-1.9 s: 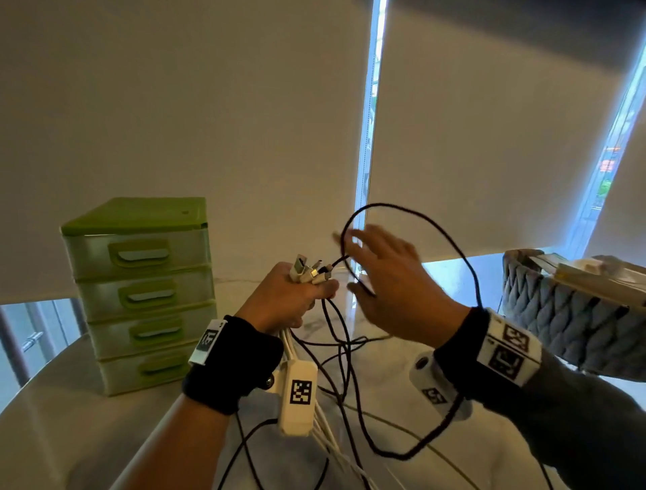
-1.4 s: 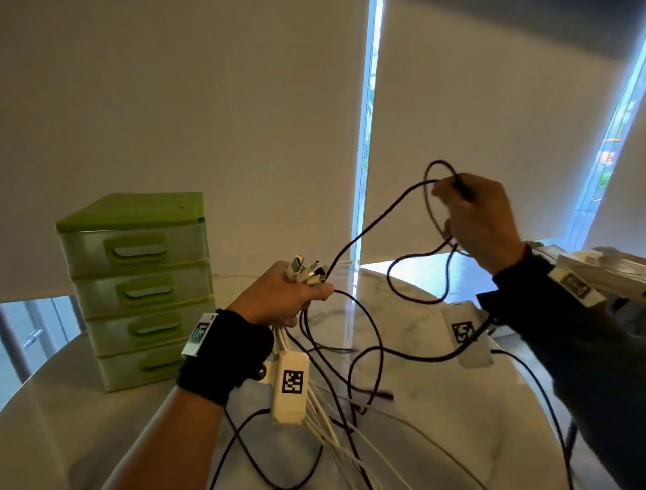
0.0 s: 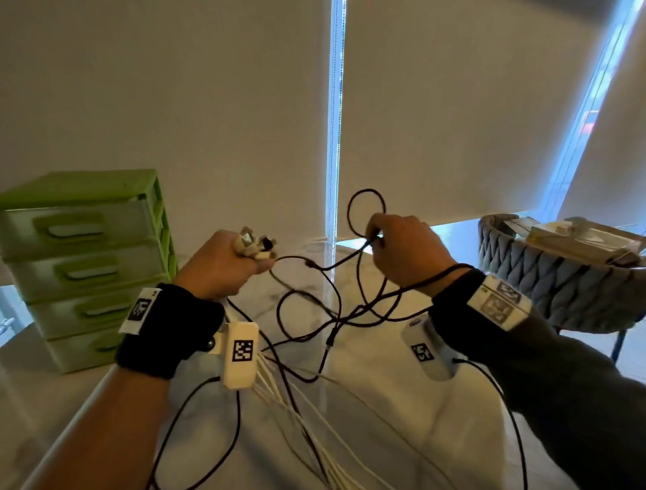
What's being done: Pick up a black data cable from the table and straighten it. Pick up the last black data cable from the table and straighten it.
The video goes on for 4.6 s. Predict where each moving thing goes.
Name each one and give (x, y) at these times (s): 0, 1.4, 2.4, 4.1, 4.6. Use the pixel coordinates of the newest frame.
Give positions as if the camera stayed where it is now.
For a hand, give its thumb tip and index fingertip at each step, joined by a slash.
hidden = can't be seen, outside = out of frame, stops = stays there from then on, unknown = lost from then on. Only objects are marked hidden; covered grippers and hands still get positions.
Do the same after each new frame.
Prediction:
bundle of white and black data cables: (268, 379) (357, 331) (472, 373) (478, 380) (473, 375)
black data cable: (363, 248) (505, 335) outside outside hidden
left hand: (276, 258)/(274, 256) (380, 227)/(382, 245) (482, 297)/(496, 312) (489, 306)/(504, 306) (485, 301)/(505, 303)
right hand: (378, 237)/(366, 235) (523, 337)/(528, 337) (432, 257)/(430, 280) (452, 265)/(442, 243) (484, 243)/(447, 221)

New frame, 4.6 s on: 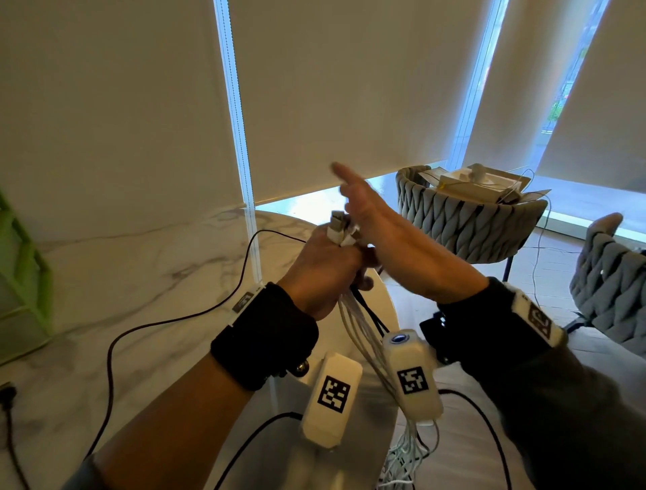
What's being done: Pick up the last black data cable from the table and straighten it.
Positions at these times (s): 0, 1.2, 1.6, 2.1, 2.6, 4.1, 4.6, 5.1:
bundle of white and black data cables: (358, 318) (357, 280) (355, 309) (399, 269) (412, 260) (399, 194) (384, 230) (409, 220)
black data cable: hidden (417, 389) (442, 431) (420, 348) (446, 410) (435, 470) (432, 448) (428, 425)
left hand: (370, 245)/(382, 244) (338, 207)/(315, 215) (376, 246)/(376, 231) (403, 290)/(386, 282) (413, 267)/(400, 275) (403, 196)/(386, 218) (406, 244)/(385, 253) (440, 265)/(445, 268)
right hand: (348, 182)/(322, 164) (395, 325)/(417, 337) (409, 304)/(425, 324) (379, 276)/(396, 272) (436, 345)/(453, 367) (421, 395)/(437, 413) (449, 271)/(474, 299) (403, 181)/(420, 221)

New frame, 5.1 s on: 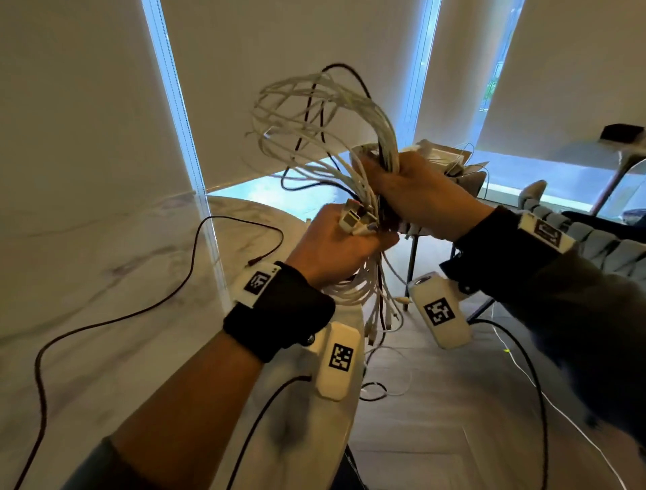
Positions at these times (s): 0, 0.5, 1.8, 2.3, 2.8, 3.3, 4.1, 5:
bundle of white and black data cables: (361, 192) (375, 185) (336, 172) (317, 174) (300, 178) (271, 182) (281, 180) (368, 231)
black data cable: (390, 384) (385, 360) (386, 347) (429, 333) (446, 325) (444, 324) (432, 345) (443, 339)
left hand: (393, 233)/(397, 236) (394, 212)/(401, 210) (354, 151)/(351, 163) (331, 150)/(325, 160) (311, 151)/(303, 163) (275, 151)/(272, 163) (298, 144)/(287, 159) (388, 165)/(362, 189)
right hand: (352, 152)/(372, 193) (408, 122)/(376, 162) (368, 371)/(369, 384) (431, 375)/(440, 355) (453, 350)/(455, 348) (465, 368)/(468, 365) (460, 406)/(461, 406) (483, 334)/(480, 337)

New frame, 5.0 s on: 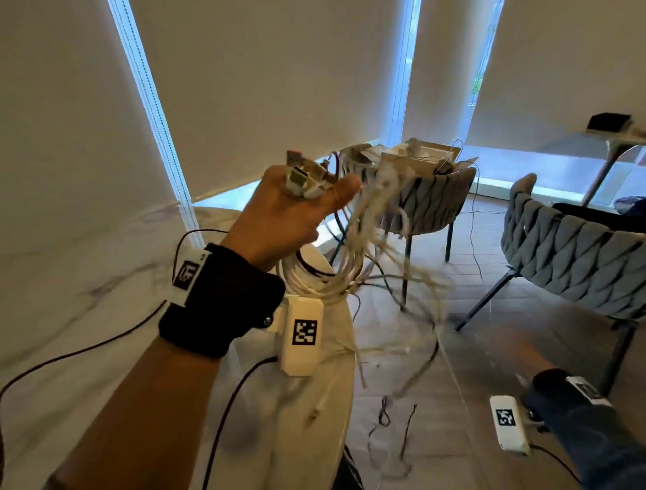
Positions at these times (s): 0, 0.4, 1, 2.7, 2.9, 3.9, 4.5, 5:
bundle of white and black data cables: (348, 242) (312, 283) (360, 243) (340, 308) (337, 298) (347, 264) (354, 246) (342, 305)
left hand: (364, 173)/(341, 198) (330, 164)/(315, 194) (341, 153)/(333, 191) (354, 217)/(349, 191) (353, 187)/(369, 180) (278, 126)/(283, 195) (294, 132)/(285, 200) (347, 205)/(322, 239)
right hand: (479, 336)/(477, 339) (437, 234)/(433, 226) (393, 221)/(390, 232) (301, 199)/(277, 208) (345, 164)/(335, 113) (369, 317)/(379, 329) (414, 263)/(411, 271) (367, 173)/(352, 170)

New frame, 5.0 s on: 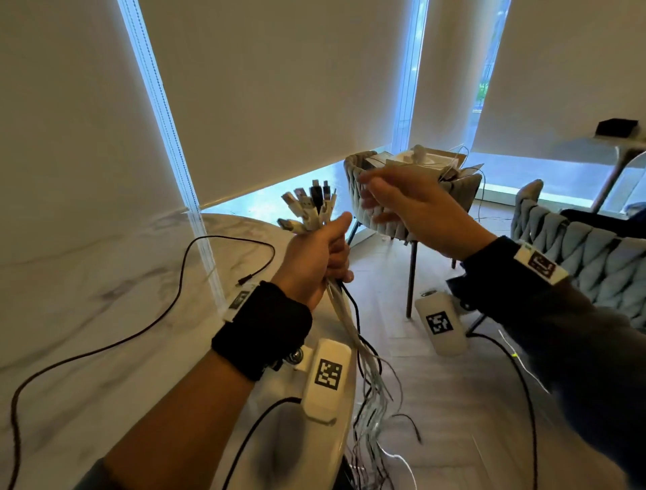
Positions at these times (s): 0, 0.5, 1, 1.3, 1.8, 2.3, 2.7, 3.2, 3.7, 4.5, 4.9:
bundle of white and black data cables: (344, 311) (327, 328) (152, 397) outside outside outside outside outside outside outside outside
black data cable: (101, 350) (101, 350) (101, 350) (101, 350) (101, 350) (14, 428) outside (75, 317) (82, 316) (80, 328) (90, 334)
left hand: (349, 214)/(324, 247) (319, 250)/(326, 263) (109, 287)/(110, 308) outside outside outside outside outside outside outside outside
right hand: (369, 183)/(354, 181) (264, 209)/(246, 214) outside outside (25, 391)/(59, 371) outside outside outside outside outside outside

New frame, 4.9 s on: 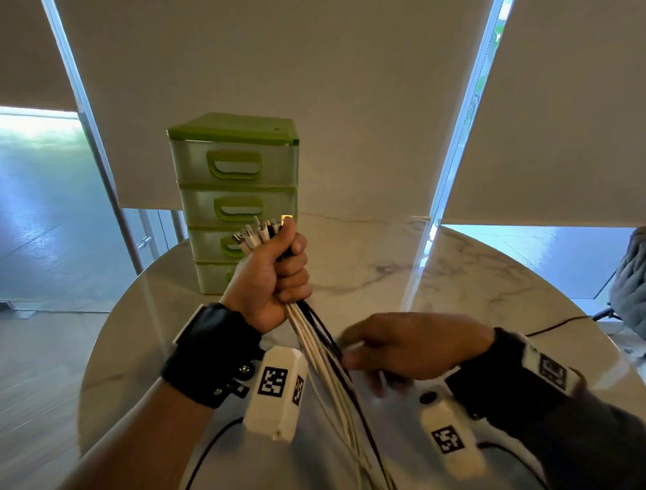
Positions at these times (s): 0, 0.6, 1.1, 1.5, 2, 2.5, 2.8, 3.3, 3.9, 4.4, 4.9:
bundle of white and black data cables: (311, 338) (325, 331) (496, 318) (573, 321) (640, 300) outside outside (630, 440) outside outside outside
black data cable: (535, 332) (518, 296) outside hidden hidden hidden hidden hidden hidden hidden hidden
left hand: (288, 218)/(293, 249) (296, 191)/(307, 230) (478, 184)/(482, 225) (523, 278)/(498, 254) (560, 250)/(509, 252) (645, 231)/outside outside outside outside outside outside
right hand: (340, 360)/(334, 366) (560, 289)/(548, 302) (474, 327)/(470, 335) (587, 334)/(624, 368) (618, 290)/outside outside outside outside outside outside outside

